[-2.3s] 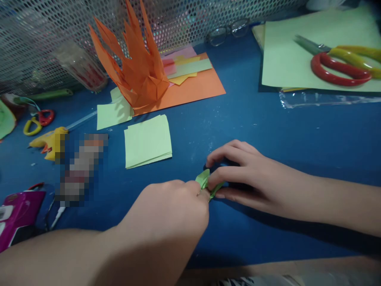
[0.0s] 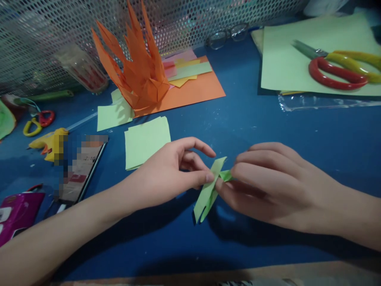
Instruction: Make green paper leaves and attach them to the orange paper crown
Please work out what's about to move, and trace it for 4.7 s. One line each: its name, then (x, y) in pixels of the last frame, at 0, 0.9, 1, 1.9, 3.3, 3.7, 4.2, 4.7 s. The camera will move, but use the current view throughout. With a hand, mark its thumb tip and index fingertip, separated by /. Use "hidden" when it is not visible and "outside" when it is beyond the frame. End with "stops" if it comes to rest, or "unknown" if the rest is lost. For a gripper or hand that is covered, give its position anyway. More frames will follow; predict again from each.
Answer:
folded green paper leaf: (211, 188) (215, 184) (219, 181) (211, 184) (217, 162) (224, 162) (234, 163) (248, 167)
left hand: (218, 176)/(215, 160) (221, 179)/(208, 151) (220, 174)/(205, 145) (224, 188)/(206, 150) (212, 162)/(192, 156) (208, 158)/(207, 168) (211, 163)/(222, 166) (210, 185)/(226, 187)
right hand: (224, 184)/(220, 189) (225, 186)/(234, 194) unknown

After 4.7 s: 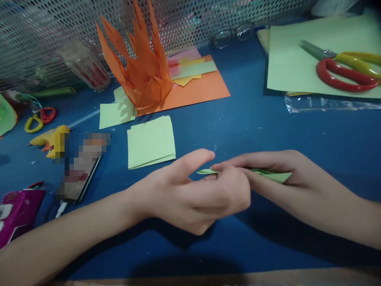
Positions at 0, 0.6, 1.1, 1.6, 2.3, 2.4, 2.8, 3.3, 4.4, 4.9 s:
folded green paper leaf: (259, 172) (256, 179) (241, 167) (238, 166) (237, 168) (236, 168) (238, 161) (233, 155) (246, 170) (248, 170)
left hand: (217, 189)/(234, 192) (226, 182)/(219, 187) (229, 168)/(216, 168) (230, 170)/(222, 171) (223, 173)/(225, 175) (223, 172)/(224, 173) (237, 173)/(212, 145) (239, 171)/(229, 165) (236, 182)/(235, 162) (237, 182)/(228, 158)
right hand: (229, 171)/(213, 177) (232, 173)/(210, 177) (229, 159)/(212, 156) (230, 161)/(213, 154) (229, 164)/(212, 158) (228, 164)/(211, 157) (235, 163)/(216, 146) (236, 159)/(222, 146) (237, 166)/(227, 156) (241, 165)/(235, 156)

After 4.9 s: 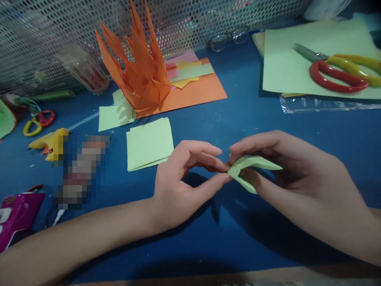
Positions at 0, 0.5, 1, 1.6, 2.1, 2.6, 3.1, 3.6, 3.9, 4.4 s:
folded green paper leaf: (243, 168) (244, 174) (231, 171) (230, 176) (220, 178) (217, 181) (229, 176) (248, 167) (253, 171) (244, 179)
left hand: (233, 181)/(223, 157) (229, 183)/(219, 164) (240, 175)/(197, 151) (239, 176)/(199, 151) (224, 182)/(195, 151) (222, 181)/(194, 152) (244, 179)/(203, 146) (255, 173)/(219, 142) (253, 173)/(234, 146) (247, 168)/(214, 151)
right hand: (236, 164)/(231, 155) (235, 172)/(235, 166) (238, 178)/(231, 154) (226, 173)/(233, 150) (220, 170)/(220, 152) (215, 179)/(226, 156) (227, 169)/(261, 153) (251, 167)/(279, 144) (260, 169)/(283, 145) (241, 175)/(258, 145)

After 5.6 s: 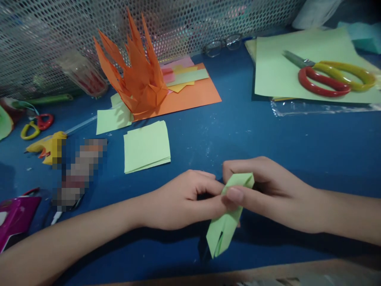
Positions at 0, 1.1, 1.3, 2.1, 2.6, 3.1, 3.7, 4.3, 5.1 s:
folded green paper leaf: (227, 215) (220, 214) (220, 212) (216, 173) (219, 155) (218, 163) (219, 168) (216, 175) (211, 173)
left hand: (242, 200)/(229, 227) (239, 195)/(250, 228) (245, 198)/(241, 233) (229, 184)/(215, 157) (225, 172)/(200, 169) (231, 186)/(223, 167) (234, 184)/(223, 176) (226, 187)/(224, 182) (221, 182)/(222, 151)
right hand: (217, 195)/(244, 201) (228, 182)/(238, 197) (225, 199)/(236, 217) (211, 174)/(222, 174) (221, 165)/(218, 142) (228, 161)/(227, 143) (230, 160)/(231, 155) (229, 165)/(232, 168) (243, 172)/(215, 175)

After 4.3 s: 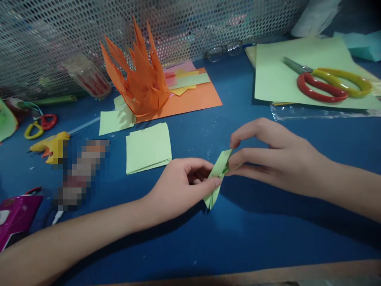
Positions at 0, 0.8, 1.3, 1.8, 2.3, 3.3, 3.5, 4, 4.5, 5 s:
folded green paper leaf: (217, 176) (212, 174) (216, 179) (217, 187) (216, 187) (216, 186) (215, 188) (220, 180) (221, 176) (224, 174)
left hand: (227, 187)/(225, 182) (222, 182)/(223, 153) (224, 185)/(214, 168) (220, 188)/(220, 180) (214, 189)/(222, 176) (213, 188)/(220, 158) (211, 190)/(225, 158) (219, 188)/(220, 142) (221, 168)/(212, 137) (221, 168)/(215, 137)
right hand: (230, 166)/(232, 169) (243, 172)/(216, 176) (235, 170)/(219, 176) (229, 174)/(225, 173) (226, 178)/(225, 177) (228, 179)/(224, 179) (228, 180)/(224, 181) (232, 178)/(226, 180) (230, 177)/(221, 172) (233, 171)/(223, 168)

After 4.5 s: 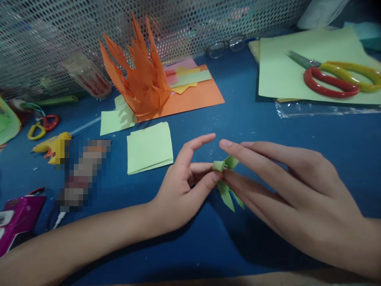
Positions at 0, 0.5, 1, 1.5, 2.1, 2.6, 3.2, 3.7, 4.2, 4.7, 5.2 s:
folded green paper leaf: (226, 179) (228, 177) (223, 178) (219, 179) (219, 176) (219, 180) (223, 185) (224, 178) (226, 178) (236, 184) (226, 169)
left hand: (225, 171)/(215, 137) (226, 171)/(218, 137) (222, 166)/(217, 135) (218, 166)/(207, 135) (228, 174)/(218, 158) (228, 181)/(215, 163) (233, 184)/(216, 157) (235, 184)/(209, 149) (237, 182)/(212, 147) (245, 196)/(222, 164) (231, 178)/(211, 155)
right hand: (236, 180)/(225, 175) (239, 174)/(228, 171) (234, 181)/(222, 173) (239, 152)/(230, 147) (217, 172)/(224, 178) (217, 179)/(223, 182) (222, 186)/(232, 188) (220, 176)/(220, 178) (219, 170)/(225, 179) (219, 169)/(233, 181) (220, 168)/(222, 170)

